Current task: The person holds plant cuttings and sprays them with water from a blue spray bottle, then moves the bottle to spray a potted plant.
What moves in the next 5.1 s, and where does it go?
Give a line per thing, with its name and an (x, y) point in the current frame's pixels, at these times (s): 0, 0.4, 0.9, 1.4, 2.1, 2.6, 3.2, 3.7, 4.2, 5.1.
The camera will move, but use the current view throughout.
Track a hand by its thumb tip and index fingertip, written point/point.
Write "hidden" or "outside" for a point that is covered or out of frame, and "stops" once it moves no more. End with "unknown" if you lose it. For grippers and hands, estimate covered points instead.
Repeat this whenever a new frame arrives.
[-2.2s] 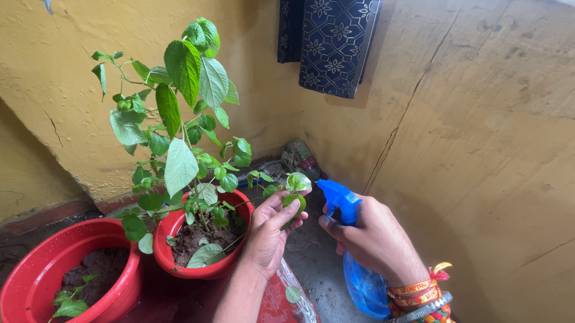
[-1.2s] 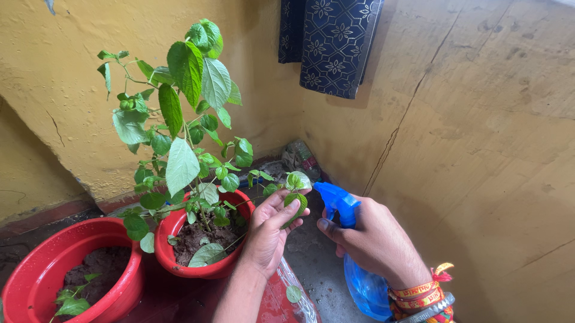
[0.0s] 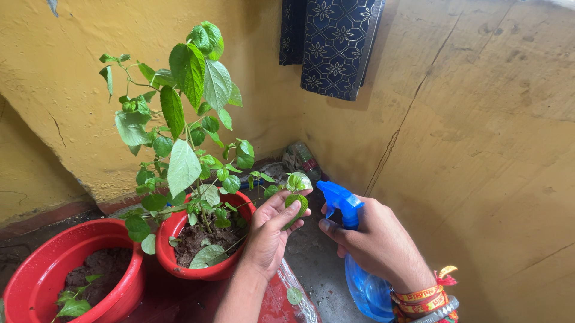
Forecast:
blue spray bottle: (358, 254) (359, 244) (359, 248) (357, 250) (345, 250) (320, 252) (293, 251) (282, 248) (291, 252) (292, 253)
left hand: (297, 204)/(303, 189) (296, 203)/(303, 189) (296, 203)/(302, 188) (296, 203)/(303, 188) (295, 205)/(292, 186) (264, 194)/(262, 183) (227, 185)/(238, 173) (223, 188)/(232, 178) stops
right hand: (316, 222)/(328, 215) (318, 213)/(326, 207) (318, 216)/(328, 216) (313, 220)/(325, 213) (300, 219)/(309, 213) (275, 226)/(283, 211) (251, 224)/(266, 201) (242, 220)/(259, 210) (248, 223)/(267, 215) (250, 225)/(268, 223)

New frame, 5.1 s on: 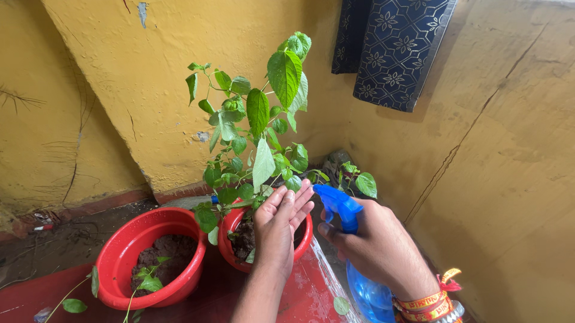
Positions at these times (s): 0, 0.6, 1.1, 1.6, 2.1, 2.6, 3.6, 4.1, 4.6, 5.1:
blue spray bottle: (358, 257) (360, 257) (365, 257) (369, 257) (372, 257) (371, 258) (362, 253) stops
left hand: (288, 192)/(294, 182) (288, 193)/(291, 181) (287, 193)/(292, 182) (286, 193)/(292, 184) (286, 194)/(291, 185) (286, 194)/(291, 185) (252, 191)/(279, 176) (243, 192)/(276, 170) (236, 194)/(276, 171) (237, 195)/(277, 173)
right hand: (318, 227)/(334, 227) (318, 228)/(330, 222) (325, 229)/(325, 222) (327, 228)/(328, 225) (331, 228)/(333, 222) (331, 229)/(336, 224) (321, 223)/(329, 219) (316, 224)/(324, 214) (316, 226)/(325, 216) (316, 228)/(329, 227)

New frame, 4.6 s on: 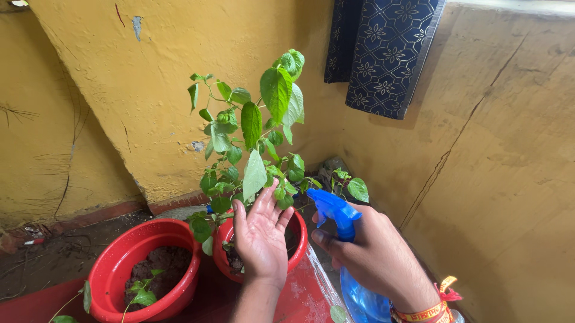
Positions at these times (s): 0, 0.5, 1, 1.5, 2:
right hand: (311, 235)/(319, 224) (311, 237)/(324, 235) (313, 233)/(322, 228) (313, 230)/(322, 222) (312, 230)/(322, 221)

